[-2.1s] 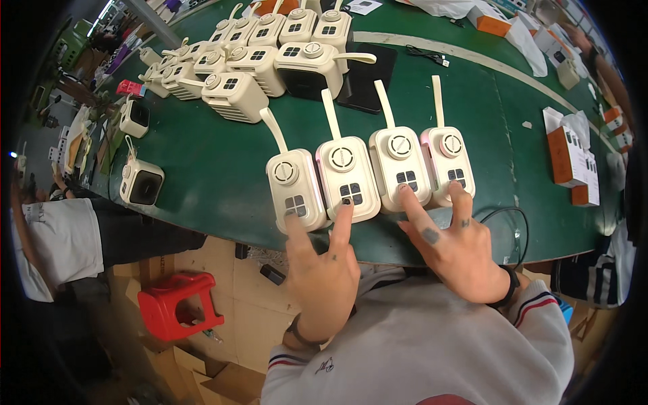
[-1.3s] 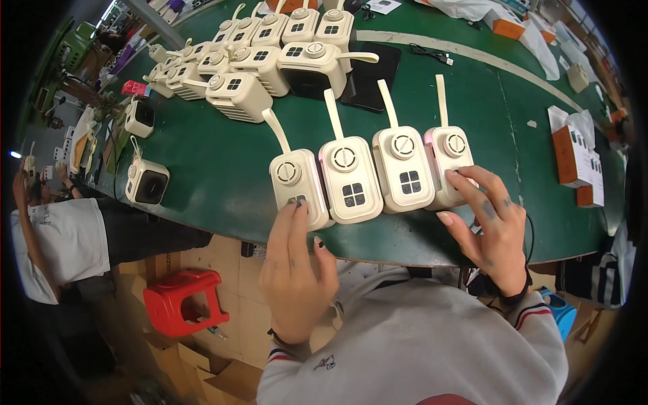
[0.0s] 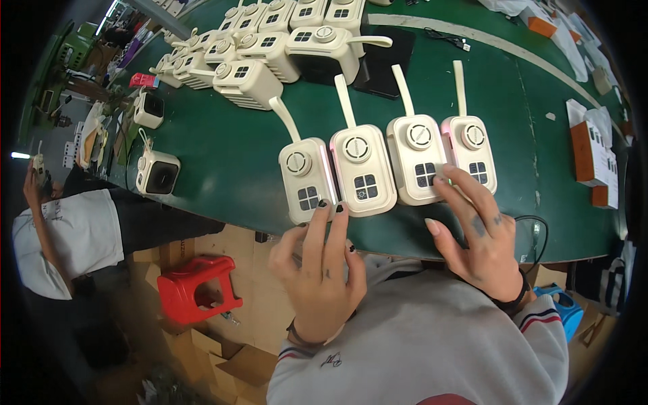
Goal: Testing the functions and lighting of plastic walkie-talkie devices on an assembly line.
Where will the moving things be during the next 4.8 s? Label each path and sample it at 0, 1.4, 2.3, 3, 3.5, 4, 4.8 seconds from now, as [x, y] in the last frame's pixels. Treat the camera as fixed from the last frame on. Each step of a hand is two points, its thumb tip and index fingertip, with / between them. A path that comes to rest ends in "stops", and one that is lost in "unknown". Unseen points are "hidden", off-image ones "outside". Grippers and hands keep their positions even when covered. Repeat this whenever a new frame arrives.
cream walkie-talkie device with strap: [308, 180] [308, 180] [308, 180] [308, 180] [308, 180] [308, 180] [307, 162]
cream walkie-talkie device with strap: [470, 156] [470, 156] [470, 156] [470, 156] [470, 156] [470, 156] [483, 153]
left hand: [340, 252]/[338, 212] [324, 252]/[316, 213] [347, 244]/[366, 205] [340, 240]/[358, 201] [354, 233]/[373, 199] [349, 243]/[359, 206] [381, 210]/[385, 149]
right hand: [431, 222]/[440, 182] [450, 229]/[459, 197] [423, 228]/[422, 192] [423, 223]/[422, 188] [433, 223]/[431, 191] [419, 226]/[417, 195] [453, 196]/[448, 114]

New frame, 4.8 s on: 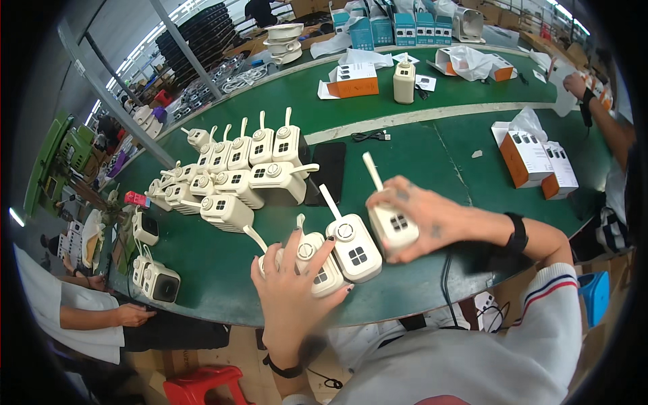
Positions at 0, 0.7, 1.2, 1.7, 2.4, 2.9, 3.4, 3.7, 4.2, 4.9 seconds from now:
cream walkie-talkie device with strap: [275, 265] [310, 247] [313, 252] [312, 252] [317, 247] [324, 240] [319, 216] [269, 125] [255, 111] [271, 111]
cream walkie-talkie device with strap: [318, 265] [359, 240] [346, 232] [346, 232] [341, 137] [291, 93] [272, 101] [272, 101] [272, 101] [331, 81]
cream walkie-talkie device with strap: [354, 247] [354, 247] [385, 205] [326, 95] [359, 82] stops
cream walkie-talkie device with strap: [393, 223] [356, 75] [340, 79] stops
left hand: [342, 289]/[328, 244] [381, 267]/[374, 223] [357, 278]/[335, 250] [361, 267]/[296, 248] [361, 270]/[305, 247] [363, 270]/[312, 247] [367, 266]/[345, 239] [366, 266]/[351, 239] [365, 270]/[354, 244] unknown
right hand: [396, 261]/[371, 202] [344, 101]/[343, 64] [403, 240]/[367, 187] [325, 111]/[316, 89] [367, 148]/[333, 112] [309, 105]/[296, 85] [366, 240]/[336, 183] [333, 123]/[323, 80] [295, 122]/[287, 88] [342, 68]/[349, 60]

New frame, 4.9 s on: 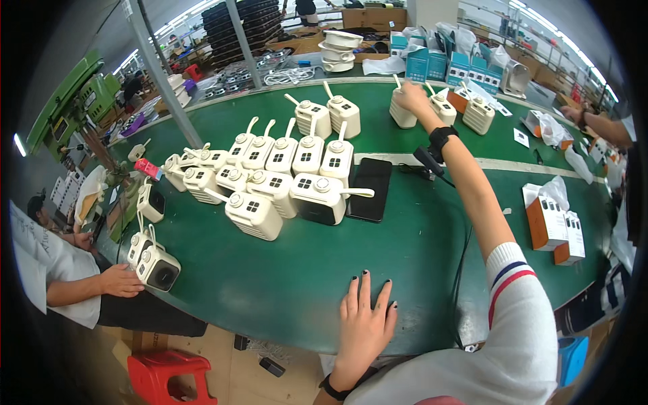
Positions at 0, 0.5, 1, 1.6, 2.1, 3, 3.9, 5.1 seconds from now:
cream walkie-talkie device with strap: [403, 108] [513, 123] stops
cream walkie-talkie device with strap: [313, 118] [319, 123] [341, 85] [409, 277] [401, 287] [393, 290] [420, 268] [430, 278]
cream walkie-talkie device with strap: [159, 269] [159, 269] [159, 269] [159, 269] [159, 269] [170, 268] [334, 280] [393, 294]
cream walkie-talkie device with strap: [141, 249] [141, 249] [141, 249] [141, 249] [141, 249] [142, 260] [295, 292] [349, 306]
right hand: [398, 93]/[406, 87] [306, 130]/[316, 109] [341, 97]/[343, 66] [425, 298]/[426, 267] [420, 294]/[415, 249] [405, 322]/[388, 277] [422, 286]/[432, 258] [443, 303]/[440, 288]

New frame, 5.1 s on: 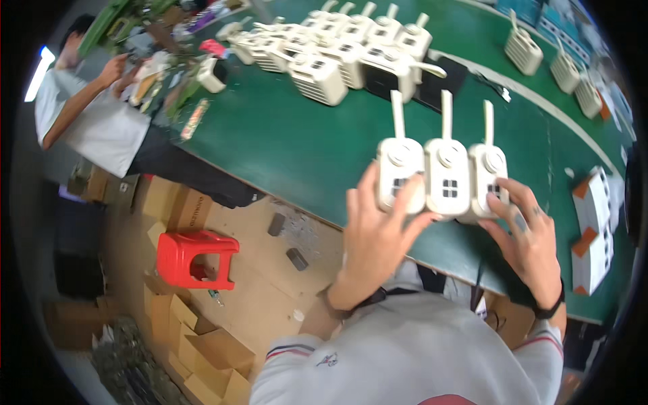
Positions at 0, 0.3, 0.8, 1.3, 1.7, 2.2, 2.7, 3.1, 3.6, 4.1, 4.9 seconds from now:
cream walkie-talkie device with strap: [400, 175] [407, 175] [413, 164] stops
left hand: [426, 215]/[423, 176] [398, 221]/[397, 191] [418, 244]/[433, 209] [415, 247]/[429, 213] [396, 232]/[414, 197] [380, 219]/[391, 179] [388, 219]/[406, 182] [395, 221]/[419, 188] [396, 218]/[418, 186] [393, 216]/[415, 185] [391, 213]/[412, 176]
right hand: [490, 221]/[494, 197] [490, 225]/[497, 201] [492, 232]/[495, 210] [492, 246]/[483, 214] [486, 251]/[478, 225] [460, 242]/[461, 222] [460, 240]/[457, 219] [464, 248]/[466, 217] [471, 237]/[482, 206] [469, 239]/[480, 218] [460, 233]/[470, 213]

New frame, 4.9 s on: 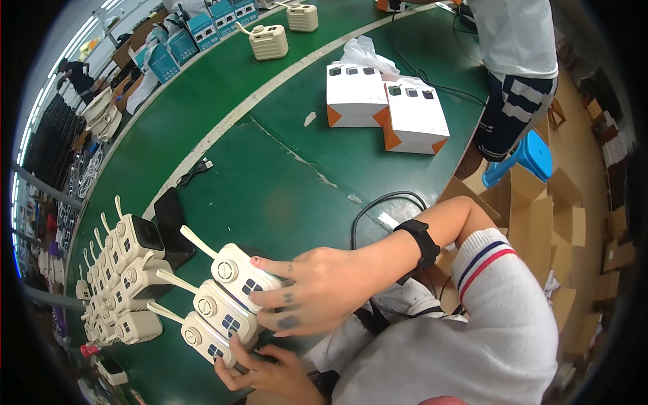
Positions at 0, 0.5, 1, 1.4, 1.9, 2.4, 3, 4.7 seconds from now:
left hand: [257, 353]/[225, 335] [256, 353]/[230, 335] [261, 350]/[243, 326] [260, 357]/[224, 342] [262, 357]/[222, 343] [273, 330]/[238, 316] [277, 340]/[245, 322] [273, 342]/[248, 329]
right hand: [286, 324]/[269, 311] [289, 321]/[272, 311] [300, 312]/[288, 299] [295, 295]/[265, 277] [292, 298]/[264, 274] [298, 290]/[269, 278] [298, 283]/[274, 273] [284, 320]/[250, 311]

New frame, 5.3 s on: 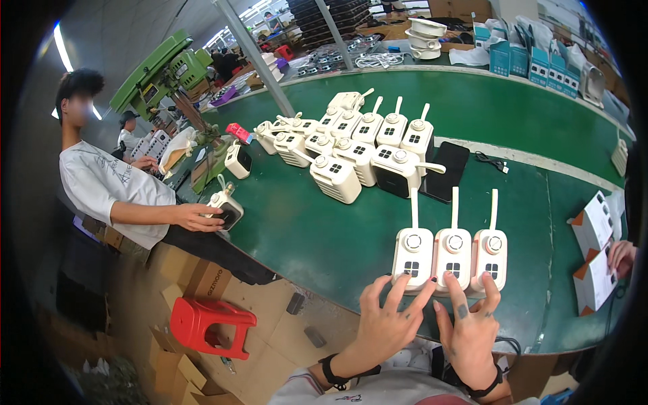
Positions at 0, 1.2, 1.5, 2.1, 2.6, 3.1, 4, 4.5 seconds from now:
cream walkie-talkie device with strap: [489, 260] [489, 260] [489, 260] [489, 260] [490, 258] [504, 252] [527, 115] [537, 119]
cream walkie-talkie device with strap: [453, 259] [453, 259] [453, 259] [453, 259] [453, 259] [469, 262] [515, 109] [524, 113]
cream walkie-talkie device with strap: [412, 259] [412, 259] [412, 259] [412, 259] [412, 254] [429, 260] [447, 262] [449, 263]
left hand: [415, 307]/[430, 284] [419, 305]/[438, 286] [420, 304]/[440, 284] [420, 301]/[438, 279] [427, 292]/[430, 261] [445, 298]/[455, 271] [453, 289]/[465, 269] [452, 289]/[464, 267]
right hand: [443, 309]/[451, 279] [451, 308]/[454, 279] [450, 306]/[456, 279] [450, 301]/[454, 276] [469, 297]/[479, 230] [469, 301]/[470, 230] [510, 111]/[513, 86] [518, 107]/[526, 84]

